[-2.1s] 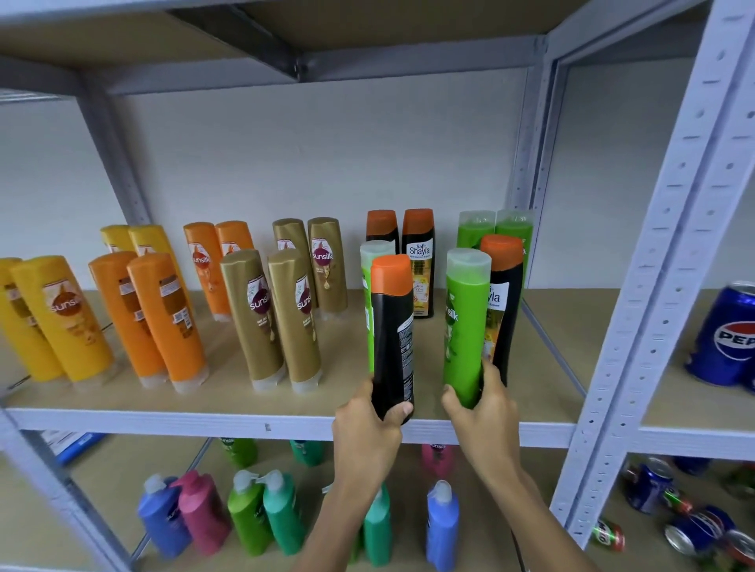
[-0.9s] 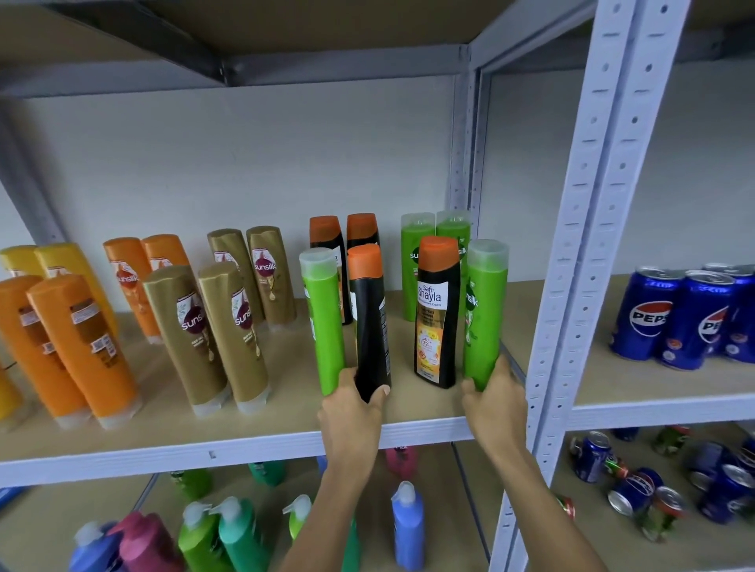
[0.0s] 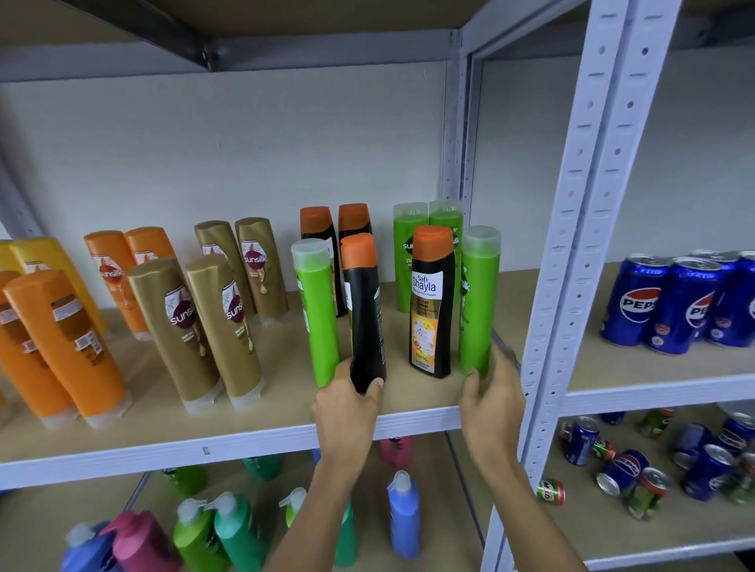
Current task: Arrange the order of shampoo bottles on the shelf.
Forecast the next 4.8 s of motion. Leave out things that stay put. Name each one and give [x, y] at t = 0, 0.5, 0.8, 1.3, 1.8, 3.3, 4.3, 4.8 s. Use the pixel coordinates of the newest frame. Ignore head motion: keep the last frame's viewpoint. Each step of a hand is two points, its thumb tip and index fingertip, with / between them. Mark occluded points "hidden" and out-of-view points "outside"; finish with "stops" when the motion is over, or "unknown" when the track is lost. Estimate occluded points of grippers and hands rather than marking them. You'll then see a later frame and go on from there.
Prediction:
black shampoo bottle with orange cap: [432, 302] [426, 299] [415, 296] [420, 307] [372, 339] [320, 316] stops
green Sunsilk bottle: [317, 311] [317, 311] [316, 309] [309, 312] [274, 331] [273, 336] [424, 307] [432, 299]
left hand: [377, 375]/[354, 358] [328, 378]/[309, 360] [350, 364]/[310, 338] [334, 364]/[301, 345] [308, 389]/[280, 371] [303, 410]/[292, 392] [431, 375]/[410, 353] [439, 357]/[420, 334]
right hand: [477, 374]/[486, 346] [425, 362]/[446, 336] [411, 353]/[443, 326] [408, 366]/[430, 343] [368, 413]/[385, 370] [385, 400]/[392, 376] [462, 335]/[500, 306] [477, 337]/[510, 307]

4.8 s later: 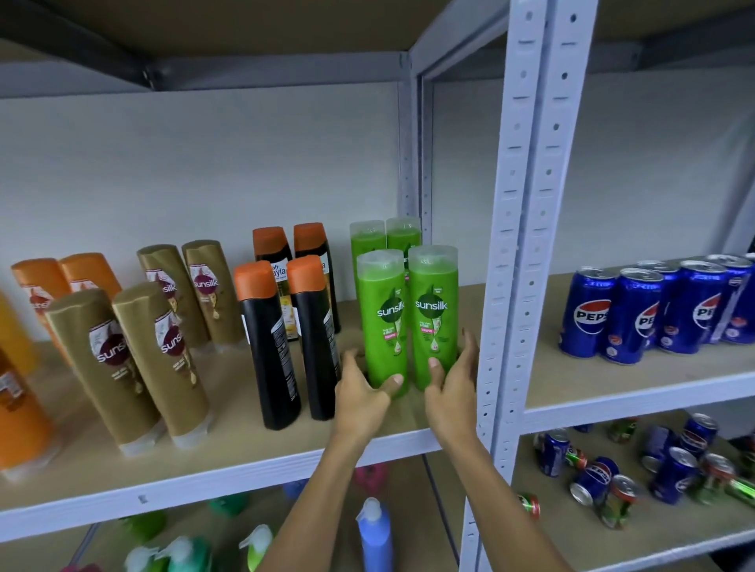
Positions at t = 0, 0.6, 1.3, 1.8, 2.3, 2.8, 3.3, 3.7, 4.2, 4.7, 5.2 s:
black shampoo bottle with orange cap: [315, 337] [315, 337] [315, 337] [315, 337] [315, 337] [315, 337] [324, 333] [326, 333] [325, 332] [326, 330] [327, 326]
left hand: [396, 380]/[376, 356] [403, 374]/[366, 346] [397, 369]/[367, 356] [399, 367]/[370, 353] [351, 412]/[358, 401] [254, 390]/[247, 370] [289, 409]/[258, 365] [294, 401]/[270, 380] [284, 406]/[267, 376] [287, 405]/[266, 378] [212, 434]/[213, 419]
right hand: [434, 357]/[465, 325] [412, 362]/[461, 322] [421, 369]/[463, 332] [421, 370]/[465, 337] [415, 422]/[437, 377] [310, 403]/[343, 380] [327, 394]/[341, 359] [331, 395]/[353, 359] [332, 396]/[354, 359] [333, 392]/[356, 358] [305, 431]/[307, 402]

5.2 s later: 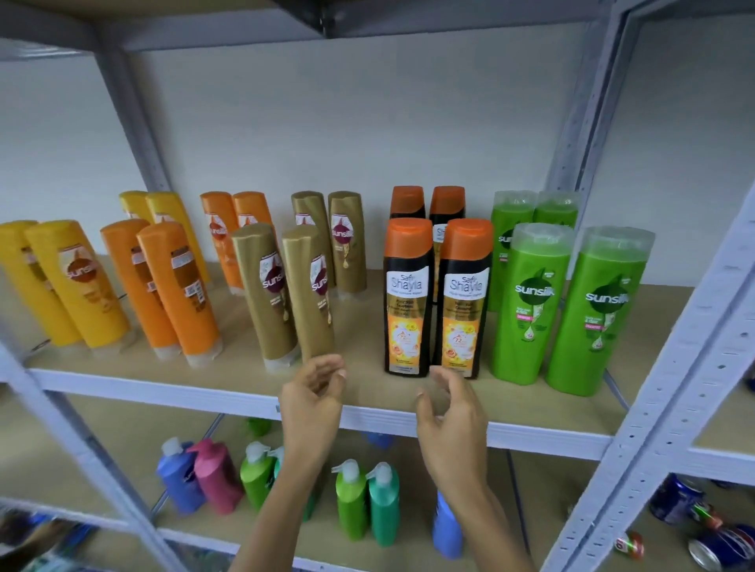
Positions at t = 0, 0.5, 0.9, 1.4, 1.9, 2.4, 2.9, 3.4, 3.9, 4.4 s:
orange Sunsilk bottle: [139, 289] [139, 289] [139, 289] [139, 289] [139, 289] [139, 289] [139, 289] [139, 289] [161, 288] [158, 288]
left hand: [340, 372]/[343, 360] [276, 342]/[249, 327] [271, 340]/[259, 319] [261, 341]/[267, 318] [258, 340]/[265, 316] [229, 367]/[231, 342] [160, 404]/[162, 389] [134, 332]/[119, 310] [162, 341]/[168, 308] [166, 341]/[159, 310]
right hand: [423, 394]/[429, 367] [311, 356]/[333, 306] [288, 352]/[322, 323] [309, 350]/[329, 318] [302, 345]/[328, 317] [314, 373]/[337, 345] [261, 385]/[262, 366] [173, 336]/[209, 306] [169, 346]/[198, 303] [154, 337]/[203, 296]

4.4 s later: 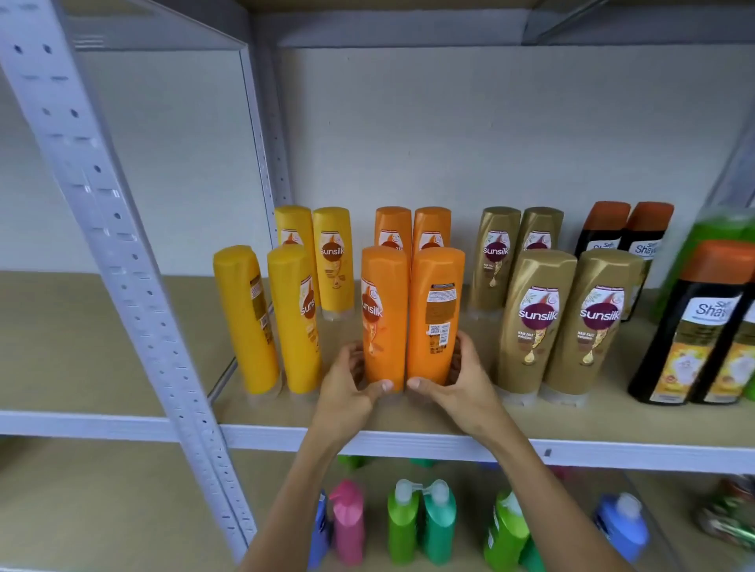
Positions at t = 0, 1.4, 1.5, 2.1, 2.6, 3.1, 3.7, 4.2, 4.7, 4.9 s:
left hand: [394, 381]/[370, 344] [388, 373]/[366, 340] [388, 373]/[365, 340] [391, 373]/[367, 341] [369, 392]/[366, 362] [271, 422]/[250, 381] [267, 371]/[241, 332] [267, 378]/[248, 335] [271, 373]/[241, 338] [271, 371]/[242, 340]
right hand: [406, 379]/[438, 327] [429, 365]/[447, 330] [432, 364]/[446, 330] [436, 365]/[447, 332] [436, 382]/[453, 345] [355, 413]/[354, 382] [283, 373]/[302, 329] [292, 383]/[306, 331] [294, 379]/[320, 343] [304, 377]/[319, 340]

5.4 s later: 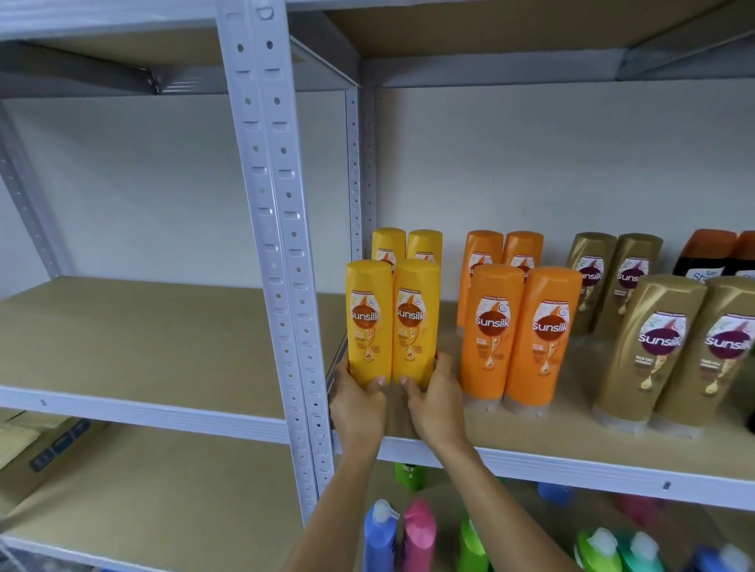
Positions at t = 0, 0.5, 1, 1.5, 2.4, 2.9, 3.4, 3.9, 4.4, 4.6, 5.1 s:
orange Sunsilk bottle: [491, 335] [491, 335] [491, 335] [491, 335] [491, 335] [491, 335] [491, 335] [489, 329] [485, 312] [483, 308] [481, 301]
orange Sunsilk bottle: [543, 340] [543, 340] [543, 340] [543, 340] [543, 340] [543, 340] [543, 340] [543, 333] [532, 317] [529, 311] [527, 302]
yellow Sunsilk bottle: [369, 326] [376, 305] [384, 293] stops
yellow Sunsilk bottle: [415, 326] [418, 306] [424, 296] stops
left hand: [379, 376]/[353, 359] [384, 350]/[364, 340] [393, 338]/[375, 327] [393, 331]/[376, 324] [380, 338]/[369, 328] [395, 387]/[395, 378] [442, 410]/[437, 397] [487, 392]/[462, 371] [485, 366]/[467, 348] [485, 358]/[467, 342] [481, 349]/[465, 337]
right hand: [403, 374]/[421, 357] [409, 353]/[427, 335] [414, 340]/[438, 322] [418, 338]/[444, 319] [410, 365]/[428, 331] [428, 427]/[414, 417] [539, 431]/[551, 421] [524, 396]/[546, 373] [519, 374]/[536, 353] [517, 366]/[534, 345] [514, 352]/[531, 341]

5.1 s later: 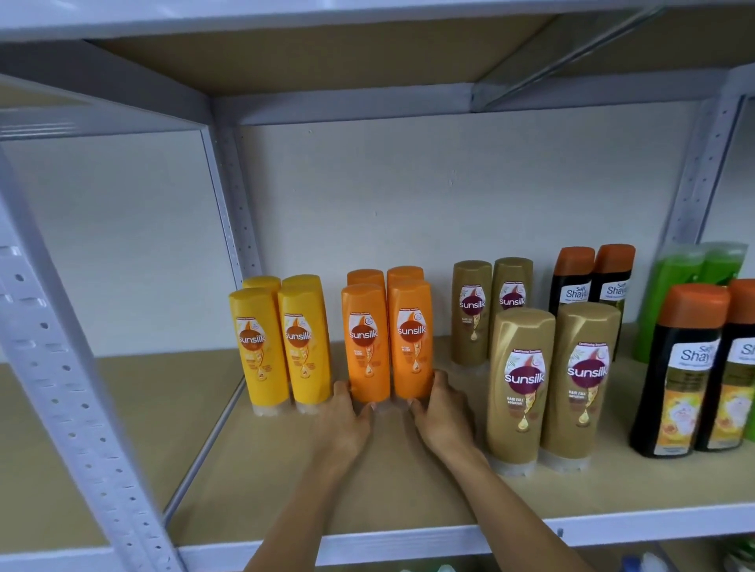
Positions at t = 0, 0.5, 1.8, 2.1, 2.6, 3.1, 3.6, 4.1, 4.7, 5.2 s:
gold Sunsilk bottle: [519, 390] [519, 390] [519, 390] [519, 390] [519, 390] [518, 383] [499, 359] [483, 339] [476, 332] [472, 331]
gold Sunsilk bottle: [579, 386] [579, 386] [579, 386] [579, 386] [579, 386] [580, 383] [549, 354] [530, 334] [523, 327] [519, 325]
left hand: [374, 398]/[359, 386] [374, 392]/[360, 382] [370, 434]/[361, 410] [374, 464]/[365, 444] [454, 487]/[448, 457] [528, 445]/[498, 414] [508, 412]/[483, 393] [489, 385]/[470, 375] [476, 377]/[464, 367] [476, 378]/[459, 365]
right hand: [409, 397]/[426, 380] [405, 389]/[423, 374] [419, 432]/[429, 422] [420, 472]/[420, 463] [557, 503]/[560, 479] [576, 452]/[593, 399] [546, 412]/[547, 379] [525, 389]/[535, 359] [518, 381]/[524, 353] [516, 377]/[518, 360]

